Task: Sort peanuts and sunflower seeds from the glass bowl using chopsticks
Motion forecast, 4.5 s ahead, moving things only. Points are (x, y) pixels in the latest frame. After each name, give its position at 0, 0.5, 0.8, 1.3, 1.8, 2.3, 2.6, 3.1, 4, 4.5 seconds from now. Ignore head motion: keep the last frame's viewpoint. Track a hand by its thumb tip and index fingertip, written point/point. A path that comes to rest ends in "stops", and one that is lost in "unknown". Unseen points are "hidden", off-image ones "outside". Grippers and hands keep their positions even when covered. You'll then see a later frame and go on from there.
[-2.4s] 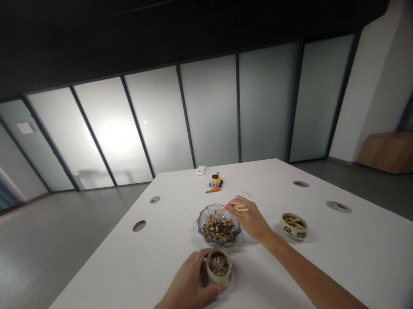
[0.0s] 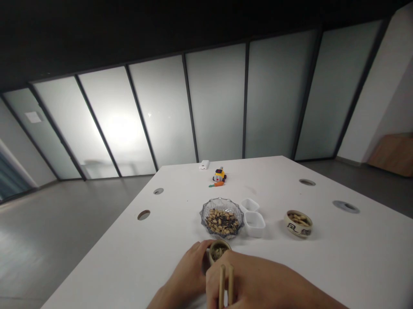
pair of wooden chopsticks: (226, 290) (235, 274) (252, 217) (231, 214) (229, 214) (267, 222) (270, 244) (263, 239) (258, 227) (266, 241)
right hand: outside (221, 300)/(228, 297) (239, 212)/(247, 224) (219, 209)/(224, 220) (220, 209)/(223, 218) (268, 210)/(265, 222) (268, 231)/(266, 246) (261, 230)/(255, 238) (256, 221)/(251, 229) (272, 224)/(266, 239)

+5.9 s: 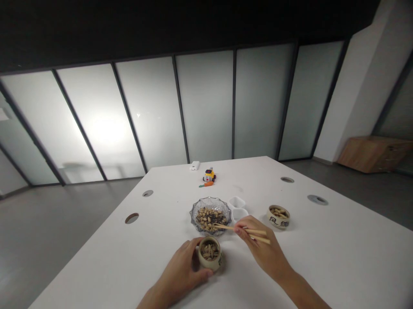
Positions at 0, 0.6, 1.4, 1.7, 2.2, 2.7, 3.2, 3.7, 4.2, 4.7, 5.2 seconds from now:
pair of wooden chopsticks: (241, 231) (235, 233) (250, 240) (248, 230) (236, 225) (240, 225) (244, 223) (253, 226) (233, 230) (237, 230) (241, 227)
right hand: (236, 225)/(234, 233) (230, 233)/(228, 237) (247, 229)/(247, 243) (244, 223)/(242, 232) (231, 217)/(231, 227) (237, 219)/(235, 228) (243, 216)/(239, 223) (253, 217)/(248, 227) (227, 227)/(228, 235) (233, 227)/(231, 234) (239, 223)/(235, 230)

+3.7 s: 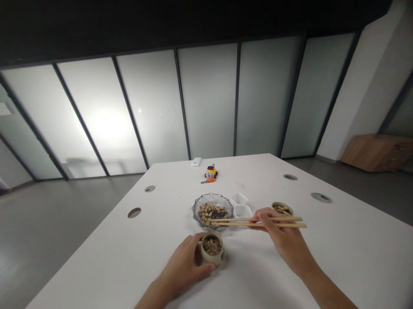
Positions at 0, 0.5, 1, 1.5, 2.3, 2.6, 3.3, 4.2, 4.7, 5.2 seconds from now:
pair of wooden chopsticks: (257, 222) (236, 226) (240, 226) (245, 223) (234, 226) (232, 225) (251, 222) (260, 221) (230, 209) (234, 210)
right hand: (257, 213)/(251, 223) (230, 223)/(231, 231) (236, 223)/(234, 230) (242, 220)/(238, 226) (233, 221)/(230, 228) (229, 219)/(227, 227) (255, 211)/(250, 221) (256, 211)/(252, 219) (225, 200)/(230, 212) (228, 199)/(235, 213)

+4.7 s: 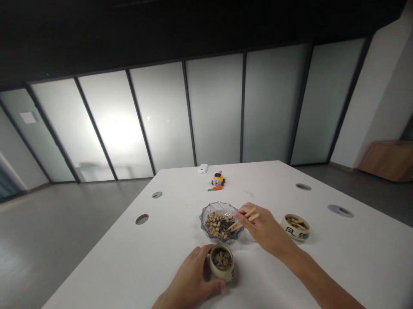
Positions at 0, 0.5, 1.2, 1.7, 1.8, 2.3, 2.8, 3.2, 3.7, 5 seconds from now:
pair of wooden chopsticks: (241, 221) (245, 222) (255, 213) (255, 213) (251, 215) (247, 218) (254, 221) (249, 217) (243, 222) (244, 222)
right hand: (235, 211)/(240, 224) (238, 210)/(246, 225) (250, 200)/(251, 212) (247, 200)/(248, 213) (244, 204)/(247, 217) (240, 209)/(244, 224) (247, 207)/(249, 220) (241, 208)/(242, 220) (235, 213)/(237, 226) (235, 215)/(238, 227)

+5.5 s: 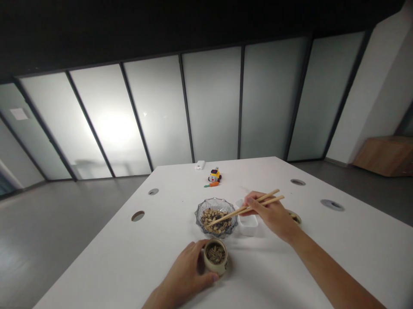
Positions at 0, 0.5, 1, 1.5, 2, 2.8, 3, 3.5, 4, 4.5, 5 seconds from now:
pair of wooden chopsticks: (245, 209) (245, 214) (230, 216) (227, 220) (228, 221) (242, 224) (236, 215) (225, 222) (227, 221) (242, 218) (235, 214)
right hand: (244, 198)/(243, 209) (240, 201)/(242, 211) (228, 210)/(228, 218) (224, 215)/(224, 222) (225, 216)/(225, 223) (236, 208)/(239, 218) (230, 208)/(230, 217) (221, 217)/(221, 225) (224, 217)/(222, 223) (241, 204)/(241, 216) (231, 204)/(231, 215)

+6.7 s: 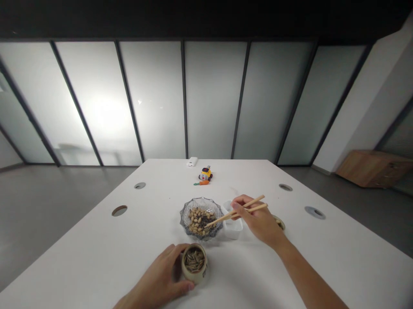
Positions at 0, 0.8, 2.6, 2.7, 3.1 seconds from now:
pair of wooden chopsticks: (236, 212) (228, 217) stops
right hand: (230, 202)/(230, 210) (219, 213)/(222, 221) (219, 212)/(220, 222) stops

